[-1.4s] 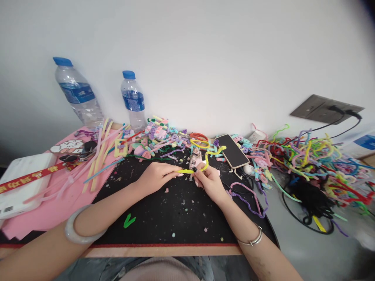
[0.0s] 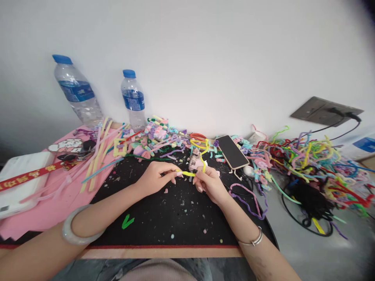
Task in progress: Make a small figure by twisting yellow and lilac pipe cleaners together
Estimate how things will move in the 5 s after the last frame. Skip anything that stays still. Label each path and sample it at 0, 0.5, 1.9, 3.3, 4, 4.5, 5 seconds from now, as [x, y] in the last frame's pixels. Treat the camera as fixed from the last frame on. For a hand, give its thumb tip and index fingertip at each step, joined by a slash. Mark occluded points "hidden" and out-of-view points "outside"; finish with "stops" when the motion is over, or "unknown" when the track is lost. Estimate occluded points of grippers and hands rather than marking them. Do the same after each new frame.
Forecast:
yellow pipe cleaner: [204, 166] [192, 175] [157, 189] [153, 187] stops
scissors with red and yellow handles: [195, 140] [195, 140] [202, 140] [198, 169] stops
left hand: [180, 173]/[182, 175] [178, 166]/[177, 173] [176, 160]/[176, 164] [172, 166]/[169, 167] [171, 166]/[172, 166] stops
right hand: [195, 171]/[196, 182] [192, 178]/[190, 195] [210, 146]/[211, 144] [204, 178]/[205, 171] [204, 179]/[206, 173] stops

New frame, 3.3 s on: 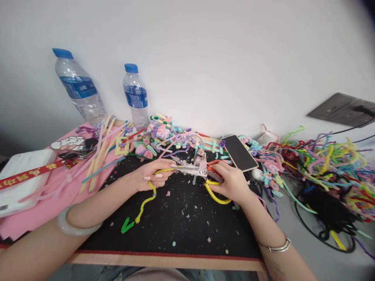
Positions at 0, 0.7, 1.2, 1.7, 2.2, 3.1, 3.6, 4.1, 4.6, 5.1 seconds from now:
right hand: [209, 181]/[210, 174] [209, 183]/[211, 176] [209, 183]/[211, 177] [210, 183]/[213, 178] [211, 179]/[214, 176] [205, 185]/[208, 176] [204, 187]/[209, 179] [204, 187]/[211, 182] [206, 186]/[207, 176] [203, 188]/[208, 179]

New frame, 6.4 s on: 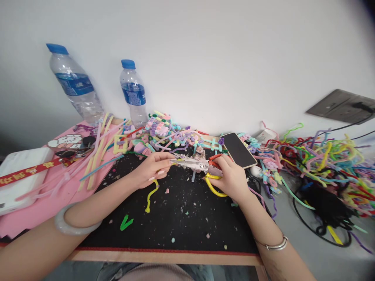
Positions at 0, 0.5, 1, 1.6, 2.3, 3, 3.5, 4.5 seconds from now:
right hand: [209, 174]/[212, 165] [210, 174]/[213, 167] [210, 174]/[213, 168] [212, 173]/[213, 167] [210, 175]/[215, 172] [211, 173]/[215, 171] [209, 175]/[212, 164] [210, 174]/[212, 169]

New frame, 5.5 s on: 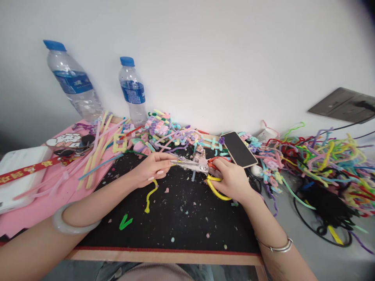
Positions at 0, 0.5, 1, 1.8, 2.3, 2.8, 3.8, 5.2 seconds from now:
scissors with red and yellow handles: [203, 168] [203, 169] [203, 169] [209, 163] [202, 167] [203, 168] [203, 168] [203, 136]
left hand: [175, 163]/[179, 161] [175, 164]/[178, 162] [175, 163]/[178, 162] [177, 161]/[180, 162] [175, 163]/[179, 161] [174, 163]/[178, 162] [176, 161]/[178, 163] [173, 153]/[174, 154]
right hand: [210, 176]/[212, 170] [210, 177]/[213, 172] [209, 177]/[213, 173] [213, 173]/[217, 165] [210, 175]/[213, 168] [210, 174]/[214, 170] [210, 174]/[216, 174] [200, 142]/[196, 139]

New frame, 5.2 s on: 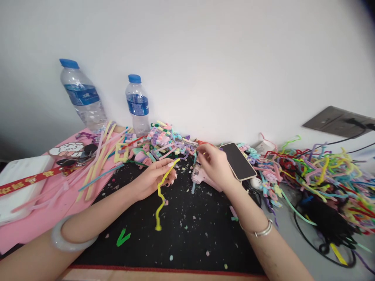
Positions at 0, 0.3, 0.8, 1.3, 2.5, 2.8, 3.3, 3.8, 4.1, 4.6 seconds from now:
yellow pipe cleaner: [159, 191] [164, 189] [179, 183] [189, 179] [187, 186] [189, 183] [186, 186] [189, 160] [189, 155] [187, 152]
left hand: [174, 166]/[175, 166] [173, 165]/[173, 165] [174, 166]/[175, 161] [166, 157]/[169, 163] [181, 186]/[185, 189] [181, 184]/[186, 186] [183, 188]/[189, 188] [178, 172]/[179, 174] stops
right hand: [200, 155]/[196, 152] [172, 195]/[171, 184] [181, 191]/[179, 191] [196, 184]/[196, 181] [192, 185]/[194, 189] [195, 181]/[196, 186] [192, 185]/[191, 189] [223, 169]/[222, 160] [221, 160]/[217, 151] [210, 150]/[209, 146]

